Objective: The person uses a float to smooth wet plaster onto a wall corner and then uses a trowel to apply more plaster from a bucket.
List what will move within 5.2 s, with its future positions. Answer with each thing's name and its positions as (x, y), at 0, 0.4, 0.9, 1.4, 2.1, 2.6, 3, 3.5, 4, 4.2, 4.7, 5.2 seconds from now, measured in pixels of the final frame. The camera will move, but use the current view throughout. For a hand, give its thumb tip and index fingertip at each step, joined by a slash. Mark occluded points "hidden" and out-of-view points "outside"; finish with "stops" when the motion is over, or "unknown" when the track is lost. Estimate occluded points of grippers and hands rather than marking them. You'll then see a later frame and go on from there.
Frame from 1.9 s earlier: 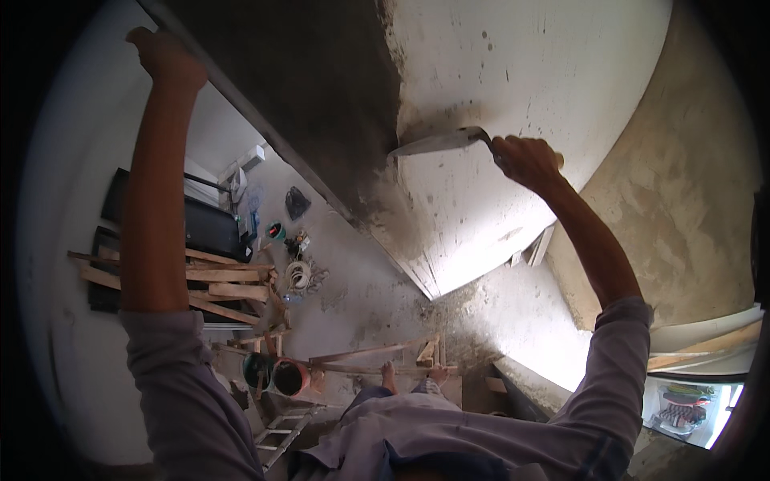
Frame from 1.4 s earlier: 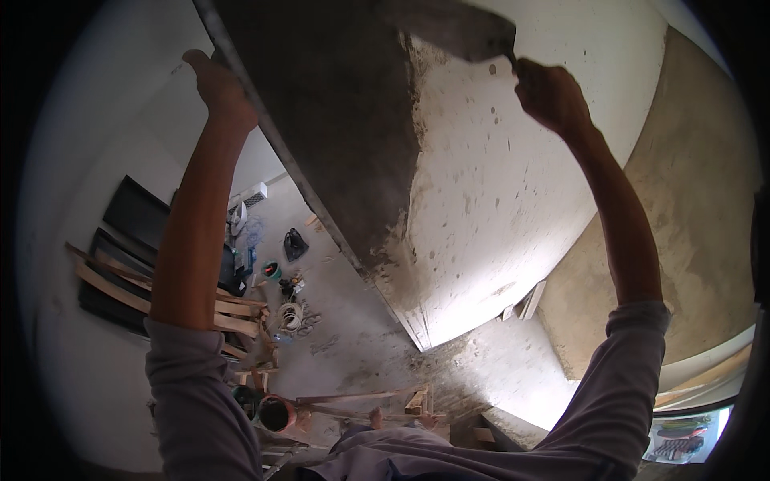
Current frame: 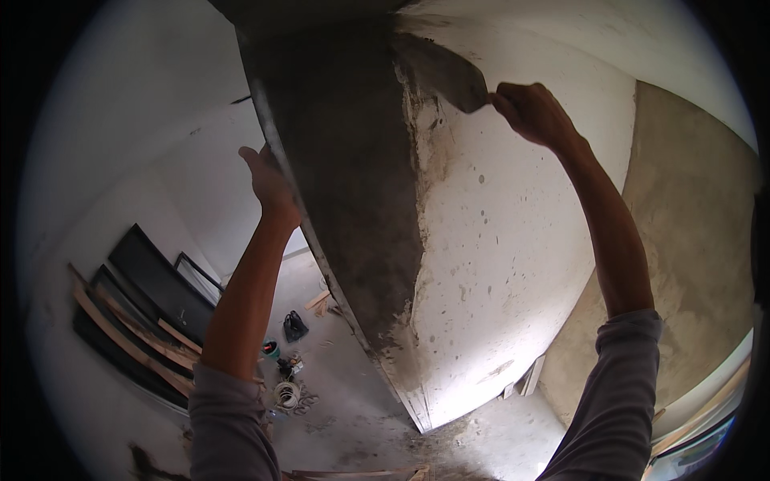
pointed trowel with wooden handle: (462, 83) (462, 80) (472, 80) (461, 140) (420, 266) (437, 459) (358, 464) outside outside outside outside outside
black rectangular plastering float: hidden hidden hidden hidden hidden hidden hidden hidden (229, 461) (229, 461) (239, 465) (234, 440)
left hand: (241, 152)/(286, 136) (241, 149)/(285, 135) (237, 151)/(283, 134) (238, 145)/(277, 136) (237, 144)/(277, 133) (304, 366)/(312, 352) outside outside outside outside outside outside
right hand: (490, 97)/(502, 108) (491, 96)/(504, 106) (501, 101)/(509, 105) (492, 158)/(495, 153) (420, 302)/(427, 306) (431, 460)/(428, 464) (365, 471)/(365, 479) outside (277, 470)/(281, 469) (247, 458)/(248, 457) (240, 466)/(237, 464) (245, 436)/(245, 439)

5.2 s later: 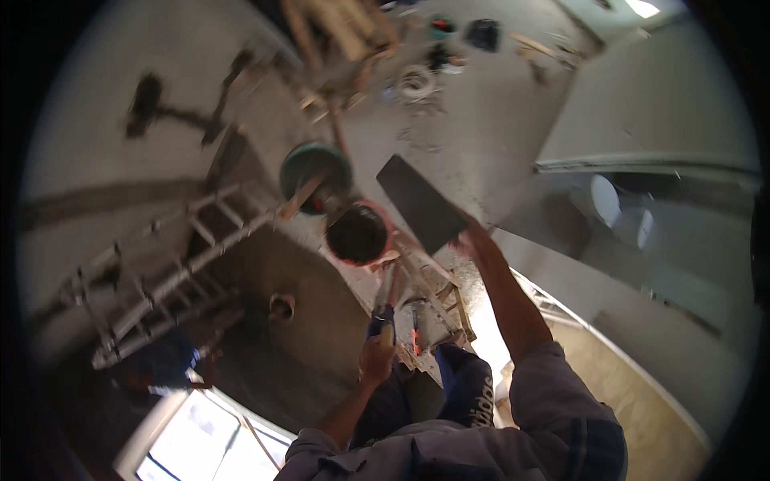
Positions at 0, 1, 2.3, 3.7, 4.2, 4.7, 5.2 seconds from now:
pointed trowel with wooden handle: (386, 298) (435, 291) (416, 294) hidden (516, 318) (487, 313) (468, 320)
black rectangular plastering float: (422, 204) hidden hidden hidden hidden hidden (688, 420)
left hand: (392, 351)/(387, 341) (431, 312)/(423, 315) (391, 319)/(384, 331) (523, 324)/(509, 328) (532, 322)/(517, 328) (469, 335)/(454, 342) (423, 363)/(403, 368)

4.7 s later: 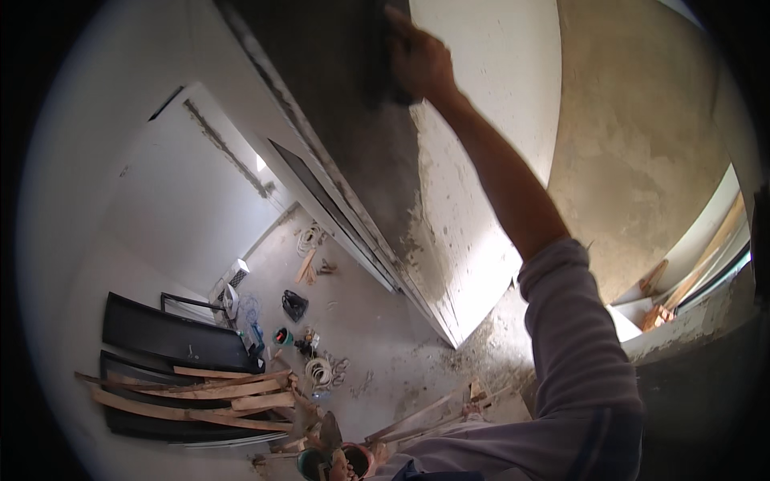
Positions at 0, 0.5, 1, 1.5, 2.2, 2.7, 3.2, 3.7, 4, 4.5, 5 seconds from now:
pointed trowel with wooden handle: (331, 435) (308, 449) (328, 430) (329, 428) (384, 463) outside outside outside outside (368, 470) (364, 467)
black rectangular plastering float: (396, 51) (420, 214) (427, 247) (373, 163) (449, 388) (401, 420) (382, 436) (383, 435) (363, 440) (315, 453) (316, 451)
left hand: (341, 447)/(347, 454) (316, 473)/(321, 480) (327, 459)/(334, 465) (324, 459)/(331, 465) outside outside outside outside outside (377, 465)/(385, 460) (370, 466)/(373, 457)
right hand: (392, 41)/(390, 13) (425, 212)/(436, 190) (435, 244)/(446, 228) (377, 163)/(387, 133) (449, 376)/(444, 375) (390, 413)/(394, 419) (370, 431)/(373, 432) (371, 432)/(374, 431) (357, 439)/(353, 432) (310, 453)/(307, 453) (317, 465)/(319, 460)

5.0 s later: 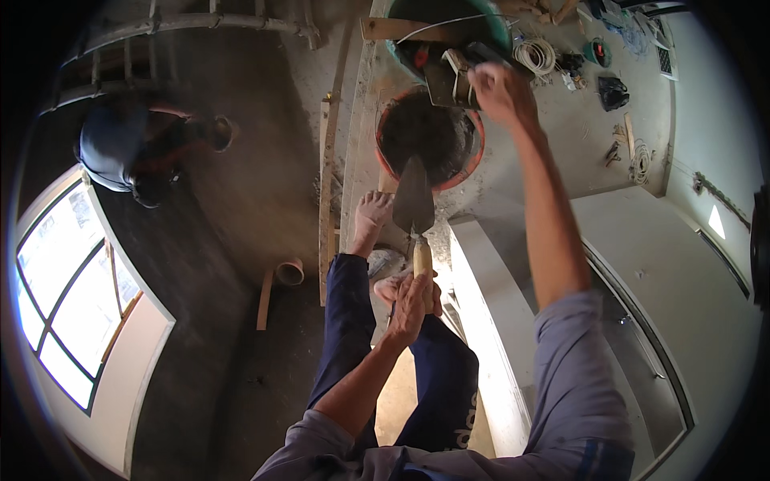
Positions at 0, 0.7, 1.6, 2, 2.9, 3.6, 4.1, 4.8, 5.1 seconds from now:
pointed trowel with wooden handle: (415, 209) (472, 160) (462, 159) (415, 154) (424, 162) (428, 154) (426, 141) (440, 149) (473, 161)
left hand: (423, 272)/(439, 279) (434, 271)/(444, 278) (444, 303)/(453, 297) (445, 299)/(451, 293) (448, 302)/(456, 294) (449, 303)/(458, 297) (454, 303)/(461, 300) stops
right hand: (473, 69)/(481, 79) (473, 212)/(485, 190) (464, 213)/(472, 191) (432, 172)/(425, 170) (458, 208)/(458, 194) (456, 197)/(455, 183) (440, 182)/(444, 164) (440, 197)/(448, 182) (468, 206)/(476, 193)

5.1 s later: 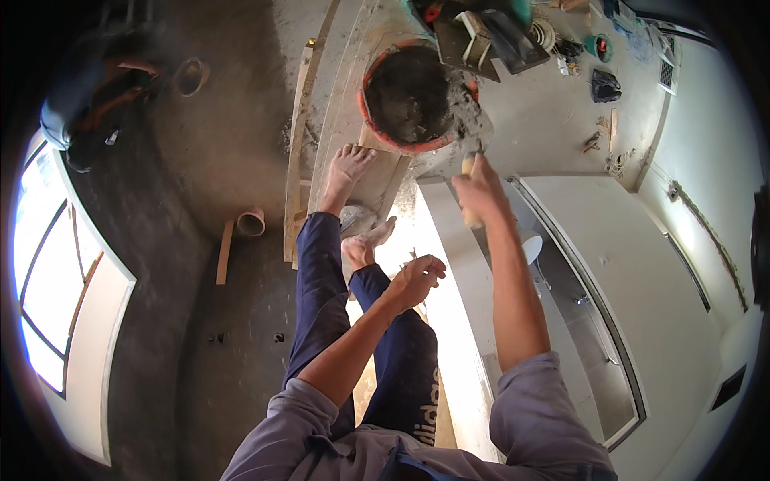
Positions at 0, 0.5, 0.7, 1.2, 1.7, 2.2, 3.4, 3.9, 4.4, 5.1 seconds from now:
pointed trowel with wooden handle: (472, 129) (459, 129) (451, 86) (460, 134) (444, 148) (431, 133) (425, 122) (421, 118) (437, 120) (446, 130)
right hand: (460, 174)/(469, 161) (453, 183)/(462, 165) (450, 134)/(458, 116) (436, 165)/(440, 166) (422, 200)/(434, 189) (422, 178)/(434, 163) (405, 158)/(419, 156) (403, 134)/(405, 143) (438, 174)/(450, 158) (440, 176)/(451, 170)

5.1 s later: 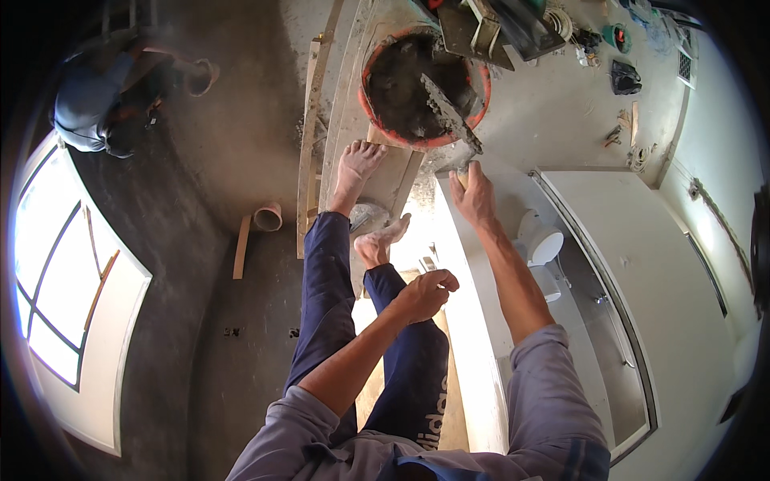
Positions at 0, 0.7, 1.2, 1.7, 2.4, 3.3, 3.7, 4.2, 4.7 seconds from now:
pointed trowel with wooden handle: (457, 125) (447, 118) (442, 121) (438, 118) (451, 128) (434, 136) (436, 136) (437, 140) (435, 145)
black rectangular plastering float: (529, 28) (529, 28) (529, 28) (529, 28) (529, 28) (514, 23) (519, 177) (458, 207) (489, 130)
left hand: (438, 292)/(451, 288) (438, 292)/(448, 292) (443, 292)/(452, 289) (447, 295)/(454, 293) (435, 251)/(446, 254) (430, 206)/(437, 212) (440, 217)/(437, 215) (441, 231)/(425, 208) (432, 238)/(435, 220)
right hand: (453, 174)/(464, 167) (452, 167)/(462, 159) (448, 148)/(453, 159) (420, 153)/(437, 151) (443, 169)/(446, 176) (518, 19)/outside (545, 169)/(537, 140) (478, 192)/(477, 170) (505, 122)/(497, 106)

